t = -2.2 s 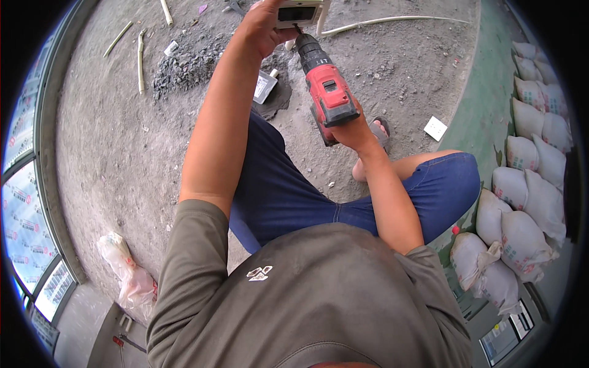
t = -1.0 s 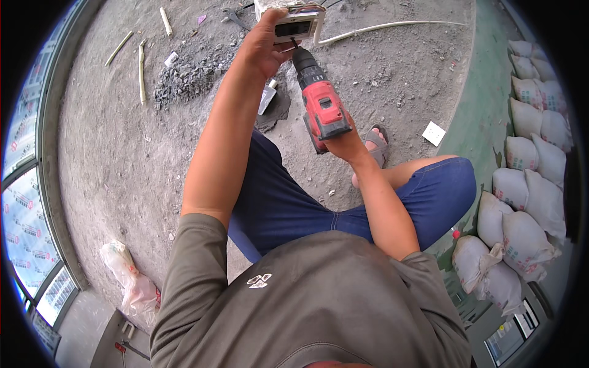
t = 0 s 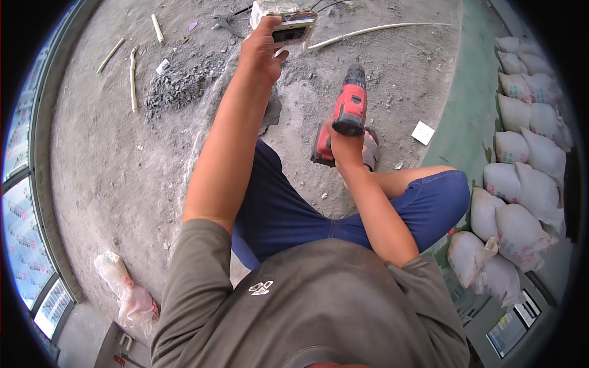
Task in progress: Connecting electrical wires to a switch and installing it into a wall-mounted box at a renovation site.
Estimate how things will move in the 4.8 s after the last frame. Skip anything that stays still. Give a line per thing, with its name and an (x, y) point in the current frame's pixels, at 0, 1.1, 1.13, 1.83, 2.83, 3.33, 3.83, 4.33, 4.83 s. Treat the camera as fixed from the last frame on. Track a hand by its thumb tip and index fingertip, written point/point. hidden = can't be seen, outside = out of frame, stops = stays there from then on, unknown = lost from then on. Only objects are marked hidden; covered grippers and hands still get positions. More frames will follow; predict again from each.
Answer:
red and black cordless drill: (347, 112) (374, 103) (374, 102) (384, 98) (374, 101) (367, 83) (332, 97) stops
white switch plate with black module: (291, 33) (295, 36) (296, 36) (301, 43) (293, 31) (297, 30) (300, 27) (296, 30) (296, 30)
left hand: (278, 16)/(276, 20) (279, 20)/(284, 22) (279, 20)/(283, 22) (285, 14)/(282, 32) (279, 11)/(288, 23) (280, 9)/(287, 18) (287, 12)/(299, 20) (284, 15)/(297, 23) (284, 16)/(296, 25)
right hand: (329, 120)/(335, 115) (356, 99)/(357, 104) (352, 98)/(351, 106) (305, 21)/(298, 32) (355, 100)/(377, 107) (364, 66)/(379, 63) (324, 118)/(319, 103) (329, 113)/(323, 97) (325, 112)/(322, 96)

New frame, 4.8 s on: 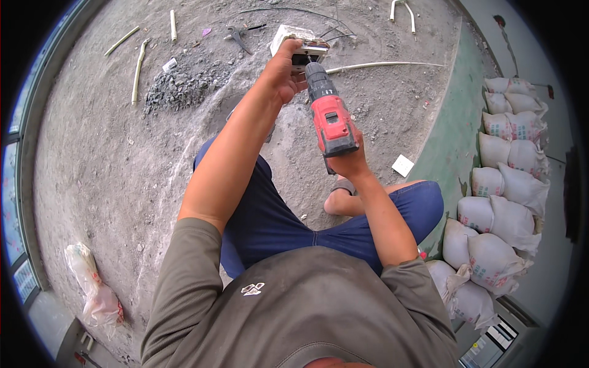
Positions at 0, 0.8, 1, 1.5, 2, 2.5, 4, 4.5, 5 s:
red and black cordless drill: (331, 121) (349, 139) (371, 118) (366, 127) (364, 139) stops
white switch plate with black module: (306, 57) (310, 61) (314, 63) (316, 67) (310, 66) (316, 69) (332, 76) (321, 76) (311, 71)
white plastic electrical back box: (289, 36) (287, 39) (283, 48) (288, 46) (282, 47) (291, 52) (210, 35) stops
left hand: (300, 42)/(307, 52) (304, 47)/(308, 56) (308, 53)/(309, 61) (310, 58)/(312, 59) (304, 57)/(306, 60) (306, 65)/(318, 69) (314, 68)/(320, 82) (311, 73)/(317, 77) (295, 64)/(321, 62)
right hand: (320, 135)/(320, 121) (329, 149)/(331, 140) (362, 108)/(368, 103) (353, 122)/(372, 122) (354, 133)/(360, 139) (310, 51)/(309, 58) (334, 74)/(321, 71) (320, 66)/(313, 70) (323, 62)/(311, 71)

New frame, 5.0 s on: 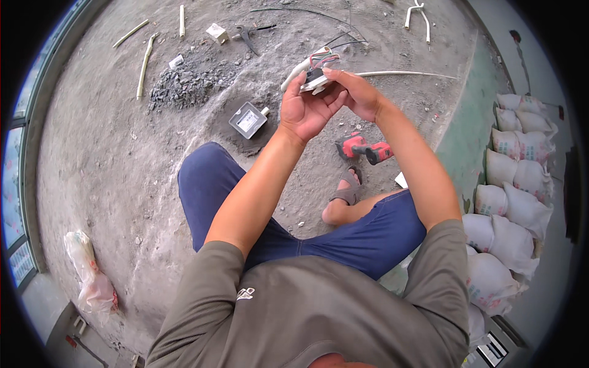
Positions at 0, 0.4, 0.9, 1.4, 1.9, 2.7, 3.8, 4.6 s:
red and black cordless drill: (365, 150) (365, 150) (365, 150) (376, 148) (398, 147) (349, 148) (343, 144) (334, 153)
white switch plate with black module: (316, 80) (313, 79) (316, 78) (304, 75) (313, 72) (314, 79) stops
left hand: (299, 72)/(327, 72) (308, 73)/(322, 67) (298, 72)/(308, 63) (291, 60)/(322, 59) stops
right hand: (328, 72)/(316, 80) (379, 80)/(376, 70) (364, 176)/(369, 172) (367, 148)/(378, 132) (380, 174)/(374, 150) (337, 166)/(346, 149) (332, 166)/(339, 147) (331, 168)/(338, 153)

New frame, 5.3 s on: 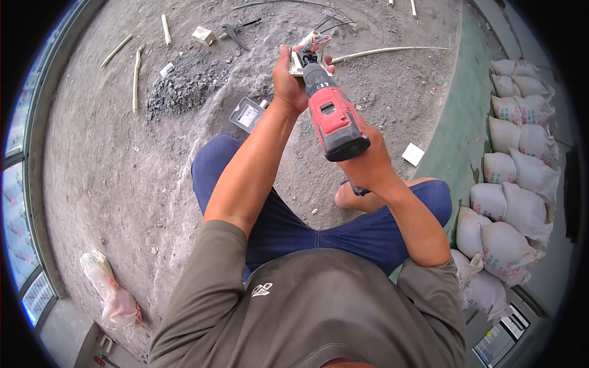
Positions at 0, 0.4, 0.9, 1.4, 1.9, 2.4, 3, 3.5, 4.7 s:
red and black cordless drill: (336, 121) (357, 114) (448, 114) (447, 113) (419, 95) (401, 102) stops
white switch plate with black module: (303, 62) (303, 61) (305, 74) (280, 99) (270, 106) (278, 102) (264, 92) (266, 96) (249, 84)
long thin white conduit with wires: (361, 54) (361, 54) (361, 54) (361, 54) (361, 54) (361, 54) (361, 54) (350, 58) (353, 55)
left hand: (284, 45)/(312, 42) (274, 46)/(301, 43) (276, 61)/(301, 59) (264, 80)/(277, 86) (259, 85)/(269, 90) (277, 77)/(280, 79) (256, 67)/(260, 68) (260, 69)/(265, 70) (234, 60)/(242, 61)
right hand: (331, 143)/(341, 125) (350, 145)/(352, 141) (423, 106)/(428, 82) (416, 105)/(423, 96) (388, 102)/(396, 101) (379, 119)/(375, 122) (323, 44)/(321, 37) (361, 42)/(363, 42) (312, 31)/(308, 28)

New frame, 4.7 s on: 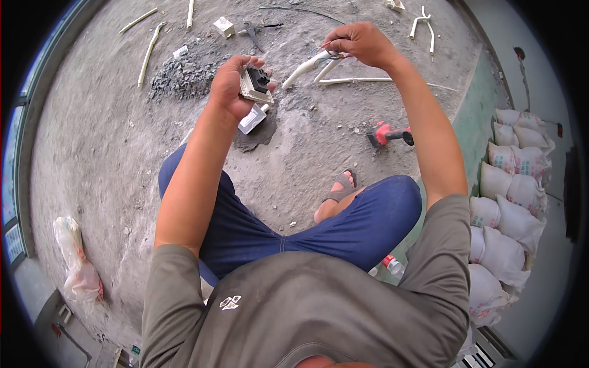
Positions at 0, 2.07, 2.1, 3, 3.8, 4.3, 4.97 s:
white switch plate with black module: (257, 84) (348, 155) (349, 157) (336, 148) (349, 129) (354, 135) (318, 159)
left hand: (249, 57)/(256, 60) (350, 127)/(358, 139) (352, 129)/(359, 141) (335, 121)/(347, 132) (335, 117)/(351, 127) (345, 117)/(356, 127) (289, 62)/(284, 55)
right hand: (331, 47)/(328, 43) (363, 168)/(366, 161) (363, 169)/(367, 162) (353, 158)/(358, 150) (359, 128)/(369, 115) (355, 116)/(357, 112) (307, 132)/(311, 128)

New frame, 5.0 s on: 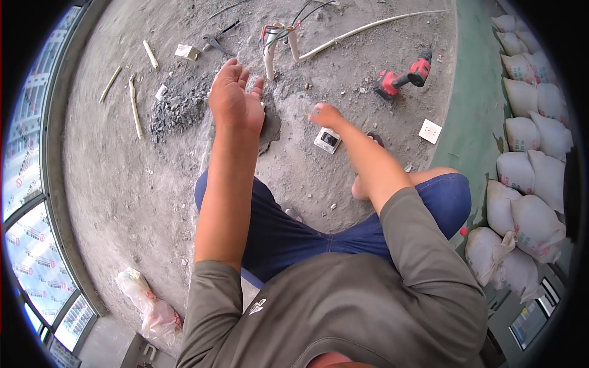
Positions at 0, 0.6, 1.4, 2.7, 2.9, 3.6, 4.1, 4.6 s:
long thin white conduit with wires: (342, 37) (339, 40) (325, 45) (304, 54) (304, 57) (295, 62) stops
left hand: (240, 64)/(238, 58) (211, 84)/(211, 78) (254, 97)/(243, 94) (238, 118)/(230, 120) (232, 116)/(225, 117) (245, 130)/(237, 134) (248, 135)/(240, 138) (254, 125)/(252, 135)
right hand: (310, 113)/(314, 106) (287, 63)/(286, 66) (263, 75)/(261, 84) (411, 105)/(398, 105) (410, 158)/(399, 145) (411, 164)/(403, 139) (410, 164)/(400, 138) (412, 170)/(405, 144)

